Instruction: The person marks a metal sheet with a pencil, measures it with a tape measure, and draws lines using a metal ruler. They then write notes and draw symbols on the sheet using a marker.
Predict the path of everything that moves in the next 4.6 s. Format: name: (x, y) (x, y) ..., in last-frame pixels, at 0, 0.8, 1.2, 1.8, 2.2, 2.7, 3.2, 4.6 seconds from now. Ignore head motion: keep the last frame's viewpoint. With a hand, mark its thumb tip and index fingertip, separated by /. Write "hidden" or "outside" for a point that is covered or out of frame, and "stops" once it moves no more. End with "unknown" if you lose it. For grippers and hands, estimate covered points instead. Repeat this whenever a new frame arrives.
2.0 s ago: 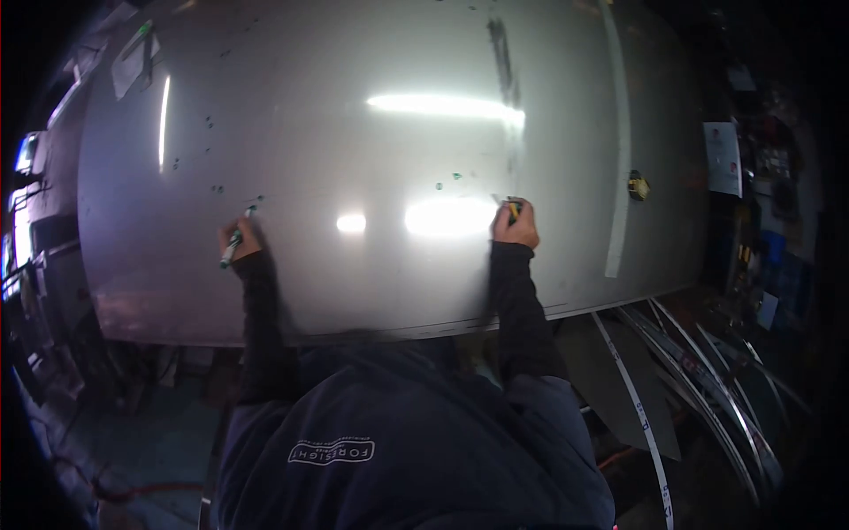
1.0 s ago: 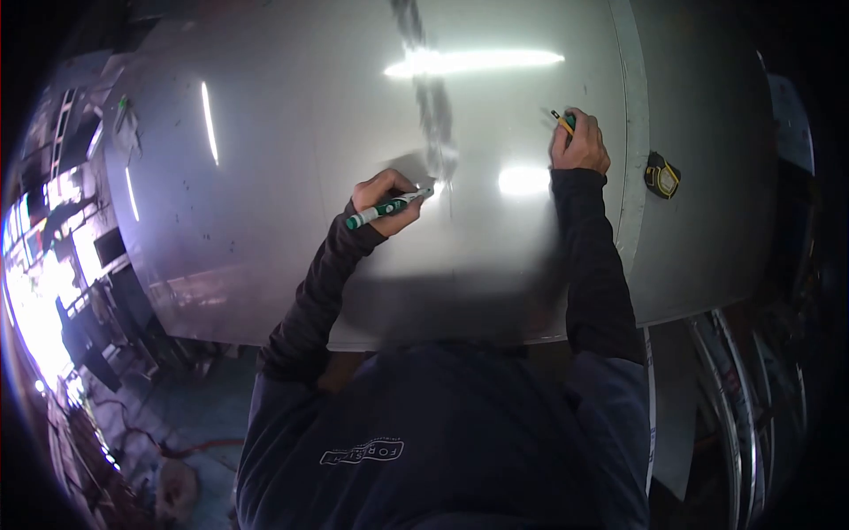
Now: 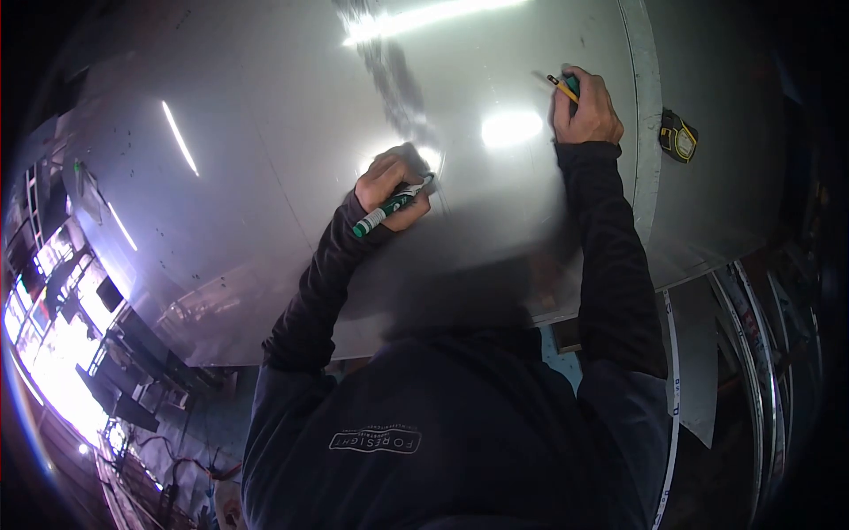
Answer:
green and white marker: (390, 207) (266, 22) outside outside outside outside (244, 6) (369, 177)
left hand: (421, 188)/(413, 184) (299, 4)/(290, 5) outside outside outside outside outside (395, 151)/(384, 146)

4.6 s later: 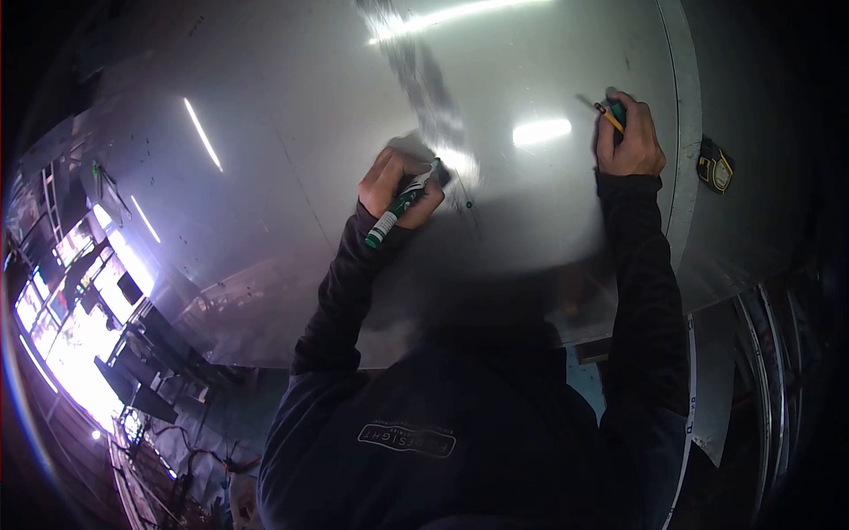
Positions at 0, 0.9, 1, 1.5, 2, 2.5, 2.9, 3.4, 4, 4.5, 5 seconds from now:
green and white marker: (402, 204) (288, 346) (283, 342) (240, 229) (230, 202) (213, 223) (236, 207) (242, 180) (239, 210) (204, 166) (217, 234)
yellow pencil and green marker cap: hidden (613, 111) (614, 107) (551, 192) stops
left hand: (428, 177)/(418, 172) (286, 325)/(285, 327) (282, 322)/(281, 326) (243, 215)/(236, 217) (231, 189)/(225, 193) (217, 206)/(212, 212) (240, 191)/(232, 194) (251, 164)/(244, 167) (244, 195)/(235, 199) (214, 148)/(210, 154) (221, 211)/(218, 215)

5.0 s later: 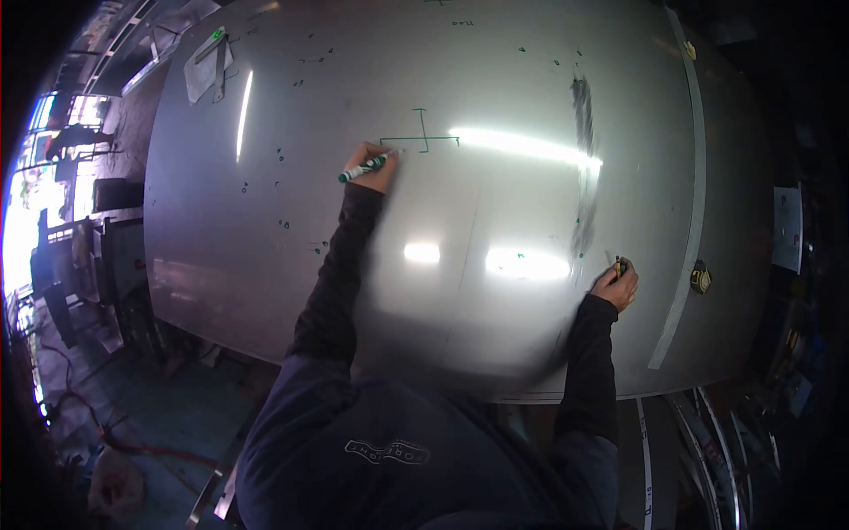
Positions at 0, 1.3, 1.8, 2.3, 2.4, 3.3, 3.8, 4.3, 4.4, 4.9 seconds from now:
green and white marker: (367, 166) (359, 189) (362, 185) (369, 186) (376, 182) (353, 216) (357, 214) (358, 216) (350, 221) (400, 252)
left hand: (395, 151)/(386, 153) (385, 178)/(375, 184) (391, 177)/(381, 182) (400, 177)/(389, 182) (401, 177)/(391, 181) (372, 203)/(360, 208) (378, 202)/(368, 205) (378, 203)/(370, 205) (367, 202)/(361, 199) (415, 252)/(403, 234)

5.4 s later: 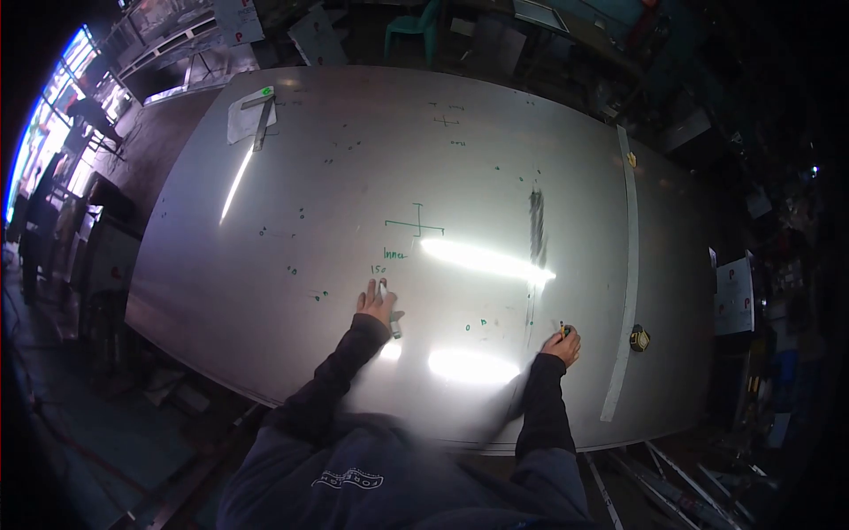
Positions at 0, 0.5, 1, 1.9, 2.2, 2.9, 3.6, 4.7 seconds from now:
green and white marker: (387, 302) (387, 304) (384, 299) (385, 296) (354, 289) (352, 267) (383, 296) (363, 282)
left hand: (400, 314)/(392, 299) (398, 317)/(389, 304) (396, 304)/(384, 293) (401, 301)/(385, 288) (373, 274)/(367, 264) (371, 264)/(365, 267) (392, 296)/(383, 272) (380, 272)/(372, 272)

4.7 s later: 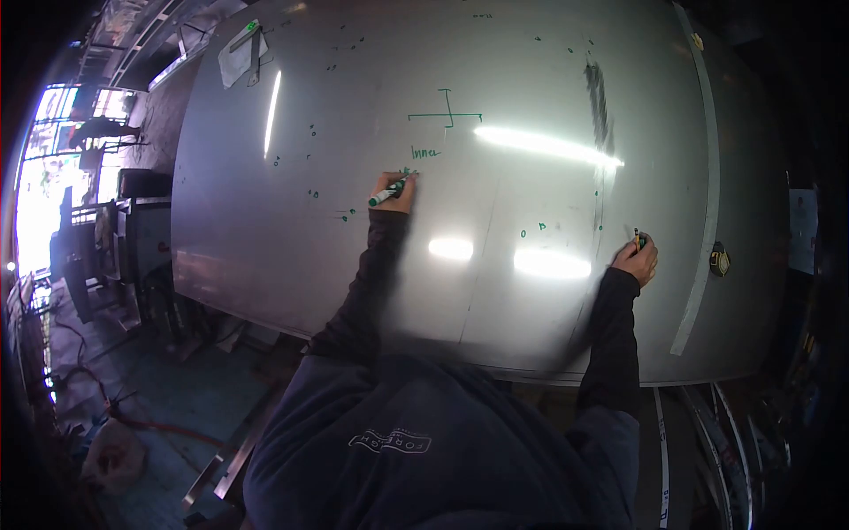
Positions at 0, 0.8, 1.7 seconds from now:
green and white marker: (390, 192) (387, 188) (429, 179)
left hand: (408, 177)/(399, 179) (404, 171)/(396, 178) (453, 169)/(443, 172)

